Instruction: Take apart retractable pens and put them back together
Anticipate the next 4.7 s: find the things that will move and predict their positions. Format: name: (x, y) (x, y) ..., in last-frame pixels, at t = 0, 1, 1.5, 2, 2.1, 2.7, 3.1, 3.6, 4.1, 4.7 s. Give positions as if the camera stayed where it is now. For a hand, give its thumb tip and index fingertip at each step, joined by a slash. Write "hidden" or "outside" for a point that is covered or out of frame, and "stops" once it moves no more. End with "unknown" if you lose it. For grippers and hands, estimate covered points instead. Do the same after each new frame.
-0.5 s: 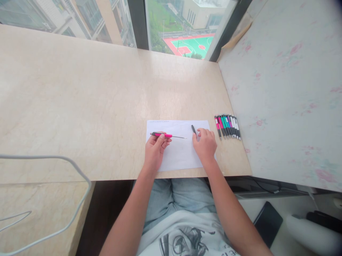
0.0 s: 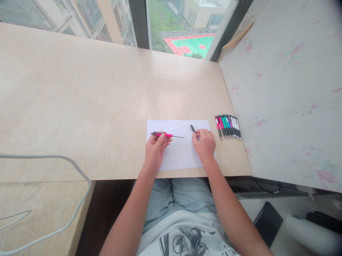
thin ink refill: (178, 137) (179, 138) (177, 135) (174, 133) (175, 134) (175, 133) (181, 138) (186, 144) (189, 130) (184, 128)
left hand: (165, 134)/(165, 135) (165, 134)/(165, 134) (161, 132)/(161, 133) (159, 133)/(158, 133) (159, 133)/(159, 133) (159, 132)/(159, 133) (165, 134)/(164, 133) (163, 133)/(164, 135) (165, 134)/(166, 136) (167, 136)/(168, 136)
right hand: (196, 134)/(195, 135) (183, 140)/(182, 143) (191, 133)/(189, 134) (190, 132)/(189, 129) (190, 132)/(190, 128) (193, 132)/(193, 128) (185, 144)/(181, 134) (193, 147)/(190, 148) (191, 136)/(189, 133) (186, 144)/(183, 141)

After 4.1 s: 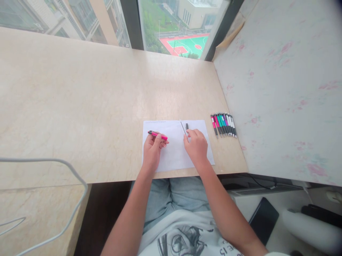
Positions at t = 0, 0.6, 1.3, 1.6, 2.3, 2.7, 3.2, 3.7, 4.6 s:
pink pen barrel: (158, 135) (160, 136) (163, 135) (162, 134) (161, 134) (160, 135) (163, 135) (168, 133) (171, 130)
small white pen click piece: hidden hidden hidden hidden (182, 140) (179, 132) (175, 130) (177, 134) (177, 134)
left hand: (161, 134)/(162, 137) (163, 136)/(164, 137) (162, 134)/(160, 130) (164, 135)/(156, 127) (164, 138)/(154, 126) (163, 137)/(153, 127) (166, 140)/(160, 126) (169, 139)/(170, 126) (149, 153)/(151, 153)
right hand: (187, 135)/(185, 133) (182, 144)/(179, 141) (174, 144)/(169, 141) (181, 138)/(176, 137) (180, 141)/(180, 135) (181, 132)/(182, 137) (176, 130)/(175, 130) (188, 132)/(184, 130) (208, 146)/(204, 150)

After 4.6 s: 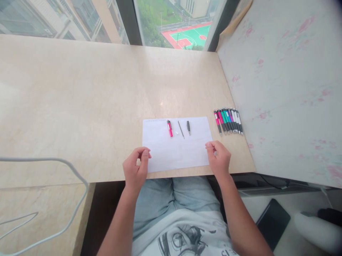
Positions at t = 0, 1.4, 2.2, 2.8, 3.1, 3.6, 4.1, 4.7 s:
pink pen barrel: (170, 129) (170, 129) (170, 125) (169, 125) (161, 127) (161, 130) (161, 133) (164, 133)
small white pen click piece: (177, 133) (177, 133) (178, 132) (182, 135) (183, 136) (178, 138) (175, 138) (170, 137)
left hand: (147, 153)/(150, 153) (150, 154)/(151, 157) (174, 128)/(169, 123) (172, 130)/(170, 120) (164, 127)/(157, 118) (160, 128)/(161, 127) (158, 133)/(158, 130) (163, 132)/(163, 133)
right hand: (209, 145)/(206, 148) (208, 145)/(205, 148) (178, 134)/(179, 135) (184, 136)/(181, 137) (186, 138)/(182, 138) (181, 141)/(179, 139) (179, 140)/(176, 138) (176, 138)/(174, 139)

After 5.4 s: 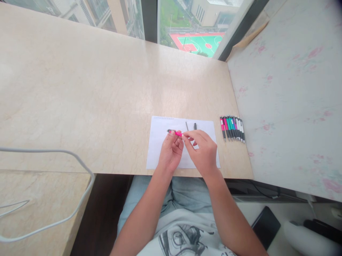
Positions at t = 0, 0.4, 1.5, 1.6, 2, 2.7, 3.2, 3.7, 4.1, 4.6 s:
thin ink refill: (187, 127) (187, 127) (187, 127) (187, 127) (184, 131) (189, 137) (193, 145) (193, 144) (190, 140) (190, 138)
left hand: (174, 132)/(175, 132) (174, 132)/(174, 132) (167, 131)/(169, 130) (168, 131)/(171, 130) (171, 131)/(173, 132) (165, 131)/(168, 130) (172, 130)/(174, 131) (175, 132)/(176, 132) (176, 133)/(177, 132) (179, 134)/(177, 133)
right hand: (187, 136)/(183, 136) (187, 136)/(183, 137) (195, 137)/(194, 135) (193, 139)/(192, 136) (192, 137)/(188, 137) (198, 144)/(194, 142) (202, 149)/(197, 149) (200, 148)/(195, 149) (196, 143)/(192, 145) (196, 140)/(194, 145)

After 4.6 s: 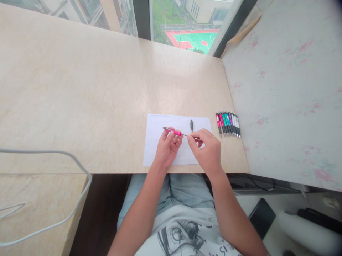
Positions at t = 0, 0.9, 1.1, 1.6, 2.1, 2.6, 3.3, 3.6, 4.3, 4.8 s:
black pen grip with metal tip: (192, 125) (192, 125) (192, 125) (192, 125) (192, 122) (183, 134) stops
tiny metal pen spring: hidden hidden hidden hidden hidden (193, 133) (201, 137) stops
right hand: (191, 137)/(190, 141) (193, 129)/(189, 123) (192, 128)/(189, 125) (193, 128)/(188, 126) (193, 130)/(190, 127) (193, 135)/(193, 134) (203, 139)/(206, 138) (202, 139)/(204, 137) (201, 138)/(201, 136) (204, 138)/(203, 137)

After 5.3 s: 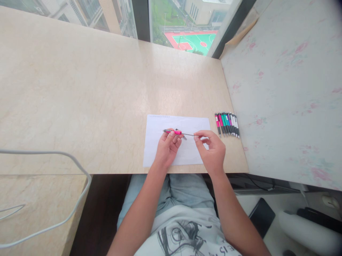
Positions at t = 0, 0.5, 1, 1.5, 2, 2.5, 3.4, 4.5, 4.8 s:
black pen grip with metal tip: (182, 134) (182, 134) (182, 134) (182, 135) (198, 134) (211, 135) (198, 133) (194, 132) (195, 134)
left hand: (175, 132)/(173, 131) (176, 132)/(175, 131) (176, 133)/(175, 131) (174, 132)/(174, 131) (175, 132)/(174, 131) (176, 132)/(175, 131) (178, 133)/(177, 132) (181, 134)/(179, 133) (182, 135)/(181, 134)
right hand: (197, 138)/(196, 136) (194, 136)/(191, 134) (193, 137)/(192, 135) (185, 138)/(183, 135) (205, 139)/(204, 137) (217, 142)/(217, 138) (205, 140)/(203, 138) (200, 140)/(198, 138) (201, 139)/(202, 148)

